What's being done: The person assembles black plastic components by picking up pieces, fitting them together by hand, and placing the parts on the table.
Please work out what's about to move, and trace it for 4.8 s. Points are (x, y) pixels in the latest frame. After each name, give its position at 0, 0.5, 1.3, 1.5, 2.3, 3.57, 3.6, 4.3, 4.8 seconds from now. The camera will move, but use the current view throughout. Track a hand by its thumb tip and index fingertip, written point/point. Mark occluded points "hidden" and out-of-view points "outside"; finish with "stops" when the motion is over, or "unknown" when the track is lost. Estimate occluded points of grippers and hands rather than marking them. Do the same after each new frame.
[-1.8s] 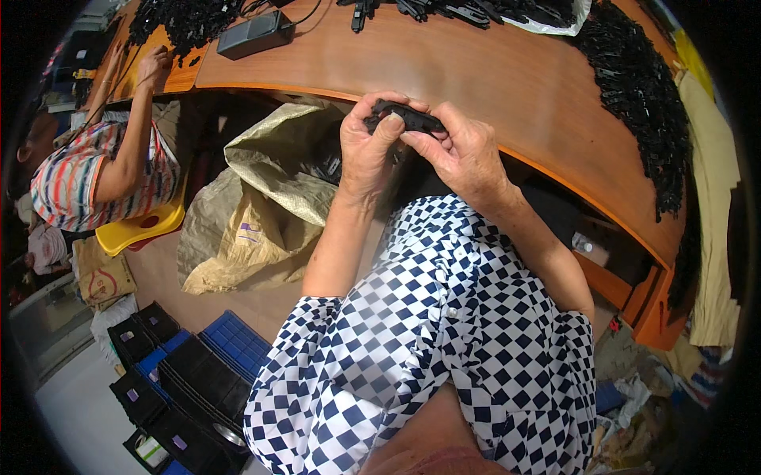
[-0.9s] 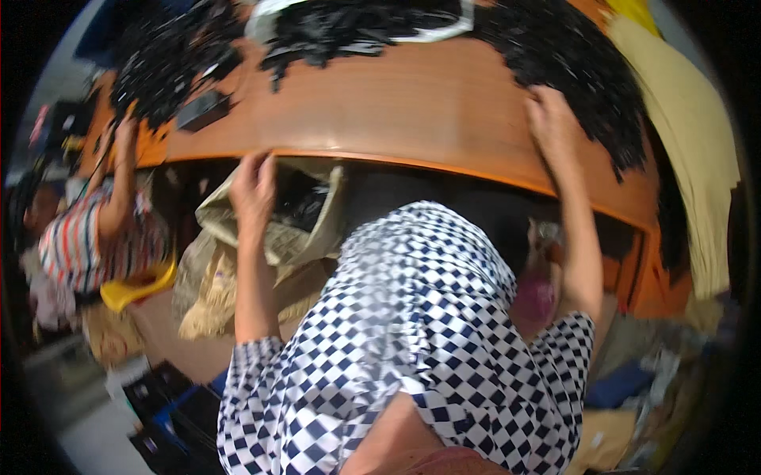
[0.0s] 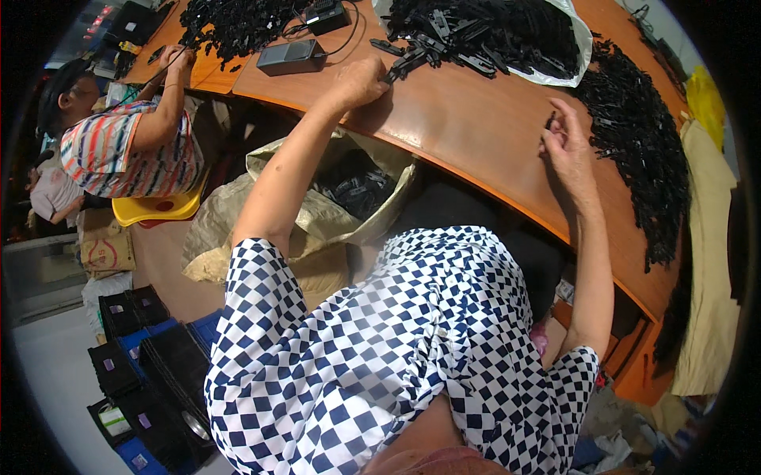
black plastic clip body: (391, 75) (459, 103) (499, 125) (511, 139) (479, 156) (494, 130) (497, 132) (491, 152) (485, 169)
small black plastic lever: (551, 120) (490, 113) (513, 140) hidden hidden hidden hidden hidden hidden
black plastic clip body: hidden hidden hidden hidden hidden (513, 120) (515, 121) (527, 136) (509, 144)
left hand: (383, 79)/(379, 67) (473, 123)/(467, 100) (509, 126)/(510, 122) (508, 130)/(509, 121) (481, 132)/(482, 138) (525, 144)/(520, 116) (529, 147)/(525, 118) (543, 150)/(540, 144) (505, 136)/(516, 129)
right hand: (546, 132)/(549, 106) (497, 125)/(503, 119) (513, 153)/(519, 146) (511, 160)/(535, 148) (493, 196)/(497, 176) (548, 144)/(560, 139) (539, 146)/(552, 142) (536, 165)/(543, 162) (491, 169)/(521, 149)

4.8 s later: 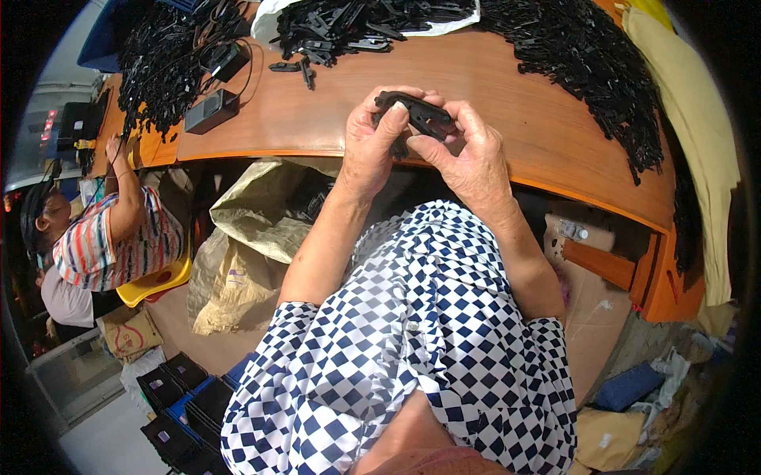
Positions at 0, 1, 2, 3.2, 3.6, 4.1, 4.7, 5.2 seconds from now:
black plastic clip body: (415, 112) (378, 137) hidden hidden hidden hidden hidden hidden
black plastic clip body: (308, 74) (308, 74) (306, 64) (389, 87) (404, 104) (419, 116) hidden hidden
left hand: (402, 107)/(418, 92) (357, 136)/(375, 123) (313, 74)/(298, 57) (395, 86)/(395, 80) (390, 97)/(398, 83) (405, 113)/(414, 96) (289, 59)/(277, 59) (286, 65)/(292, 54)
right hand: (406, 145)/(435, 111) (383, 151)/(399, 135) (543, 65)/(546, 59) (420, 106)/(408, 97) (404, 126)/(435, 95) (417, 129)/(433, 113) (503, 67)/(525, 69) (500, 63)/(512, 59)

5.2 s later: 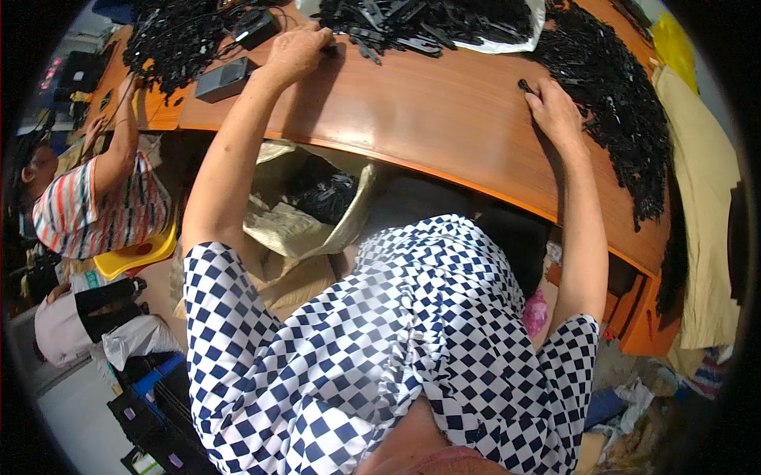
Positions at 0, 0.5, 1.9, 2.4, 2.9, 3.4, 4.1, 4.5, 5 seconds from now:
black plastic clip body: hidden (350, 96) (452, 163) (419, 163) (410, 175) hidden hidden hidden hidden
black plastic clip body: (328, 49) (389, 82) (488, 122) (456, 133) (440, 140) hidden hidden hidden hidden
small black plastic lever: (527, 88) (504, 104) (508, 139) hidden hidden hidden hidden hidden hidden
black plastic clip body: hidden hidden hidden hidden hidden hidden hidden (393, 87) (426, 119)
small black plastic lever: hidden hidden hidden hidden hidden hidden hidden (547, 92) (452, 125)
left hand: (315, 48)/(323, 38) (389, 70)/(381, 68) (479, 115)/(479, 113) (437, 132)/(446, 111) (421, 139)/(433, 119) (303, 162)/(298, 149) (342, 61)/(348, 54) (395, 66)/(398, 71) (429, 94)/(433, 97)
right hand: (528, 92)/(539, 90) (498, 107)/(503, 106) (486, 146)/(488, 140) (437, 154)/(457, 132) (435, 156)/(447, 140) (511, 151)/(513, 143) (581, 126)/(574, 111) (552, 91)/(549, 80) (444, 128)/(445, 123)

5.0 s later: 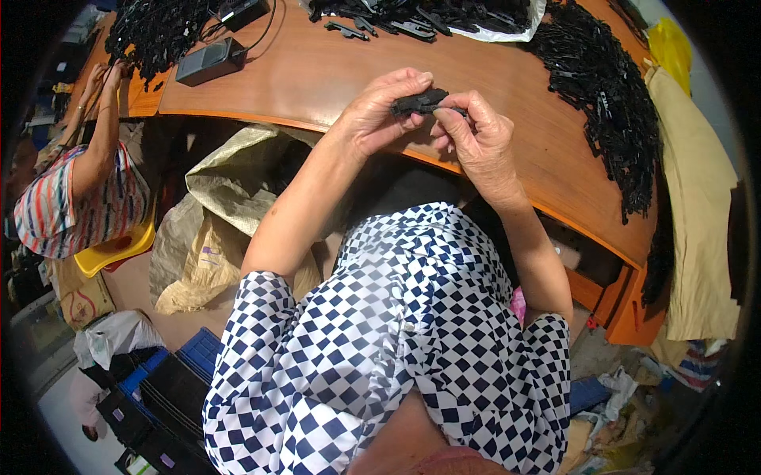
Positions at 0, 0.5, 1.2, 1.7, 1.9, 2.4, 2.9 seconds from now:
black plastic clip body: (417, 102) (432, 92) (457, 82) (477, 117) (476, 124) (473, 131) (391, 130)
left hand: (421, 77)/(426, 80) (389, 63)/(440, 82) (466, 84)/(467, 71) (476, 115)/(480, 98) (475, 120)/(480, 107) (468, 125)/(474, 120) (404, 126)/(408, 132)
right hand: (437, 113)/(437, 107) (453, 102)/(453, 96) (474, 103)/(479, 90) (460, 134)/(481, 119) (464, 136)/(479, 129) (467, 143)/(475, 136) (571, 196)/(582, 187)

